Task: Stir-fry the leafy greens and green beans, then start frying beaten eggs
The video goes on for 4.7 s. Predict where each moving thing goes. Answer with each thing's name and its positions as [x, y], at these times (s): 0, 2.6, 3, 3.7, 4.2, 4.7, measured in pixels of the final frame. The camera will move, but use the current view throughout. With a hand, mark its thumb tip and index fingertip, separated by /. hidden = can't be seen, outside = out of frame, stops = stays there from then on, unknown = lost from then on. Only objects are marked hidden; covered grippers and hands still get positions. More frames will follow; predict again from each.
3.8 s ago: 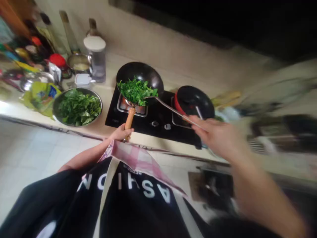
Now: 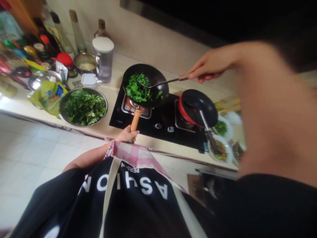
metal spatula with wooden handle: hidden [169, 88] [156, 90] [158, 88] [160, 86] hidden
stir-fried greens: hidden [139, 91] [137, 89] [137, 86] [137, 84] hidden

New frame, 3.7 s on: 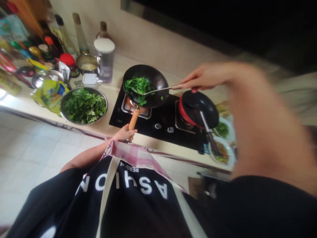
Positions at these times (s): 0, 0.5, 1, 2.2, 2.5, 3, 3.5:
metal spatula with wooden handle: [158, 88] [159, 86] hidden [164, 110] [167, 112] [157, 99] [152, 99]
stir-fried greens: [137, 85] [137, 83] hidden [142, 93] [141, 93] [140, 91] [140, 95]
left hand: [138, 130]/[133, 128] [138, 130]/[133, 128] [138, 130]/[133, 128] [139, 130]/[133, 128] [138, 131]/[133, 129] [136, 127]/[133, 129] [92, 123]/[92, 125]

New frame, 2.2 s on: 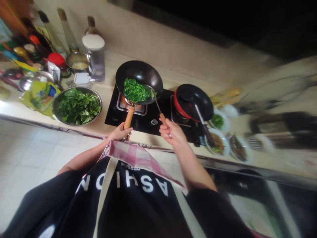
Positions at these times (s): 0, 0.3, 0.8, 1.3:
metal spatula with wooden handle: [158, 106] [162, 108] [151, 96] [147, 96]
left hand: [135, 128]/[129, 127] [134, 129]/[129, 127] [131, 125]/[129, 127] [88, 124]/[88, 126]
right hand: [164, 117]/[161, 120] [169, 121]/[166, 119] [159, 112]/[160, 108] [151, 109]/[151, 107]

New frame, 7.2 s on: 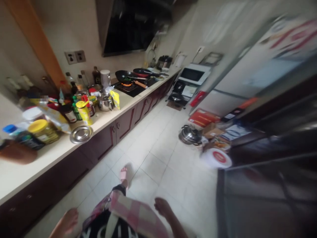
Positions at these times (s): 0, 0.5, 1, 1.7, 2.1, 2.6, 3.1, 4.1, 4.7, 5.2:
metal spatula with wooden handle: hidden [139, 78] [139, 78] [139, 78] [139, 78] [139, 77] [148, 73] stops
clear water pitcher with white lid: [105, 79] [105, 79] [105, 79] [105, 79] [105, 79] [105, 79] [107, 83] [118, 78] [132, 75] [130, 77]

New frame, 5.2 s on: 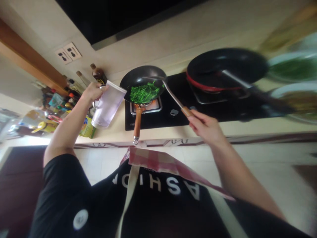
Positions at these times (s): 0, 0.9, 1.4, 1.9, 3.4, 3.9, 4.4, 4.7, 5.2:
metal spatula with wooden handle: [174, 97] [178, 98] [178, 98] [178, 94] hidden [158, 78] [160, 83] [161, 86] [144, 78]
clear water pitcher with white lid: [107, 102] [111, 101] [111, 100] [108, 99] [103, 88] stops

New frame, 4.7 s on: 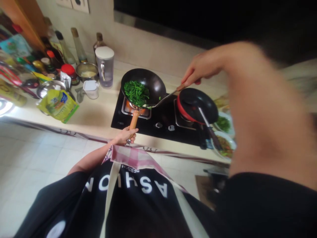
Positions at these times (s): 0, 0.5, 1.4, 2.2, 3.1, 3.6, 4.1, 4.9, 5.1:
metal spatula with wooden handle: [166, 97] [154, 81] [153, 81] [161, 89] [169, 90] hidden hidden [150, 97] [160, 100]
stir-fried greens: [137, 93] [136, 91] [137, 90] [138, 92] [135, 94] hidden hidden [141, 98] [142, 98]
right hand: [182, 86]/[184, 85] [167, 79]/[172, 78] [169, 78]/[168, 78] [173, 87]/[172, 85] [182, 86]/[181, 83] unknown

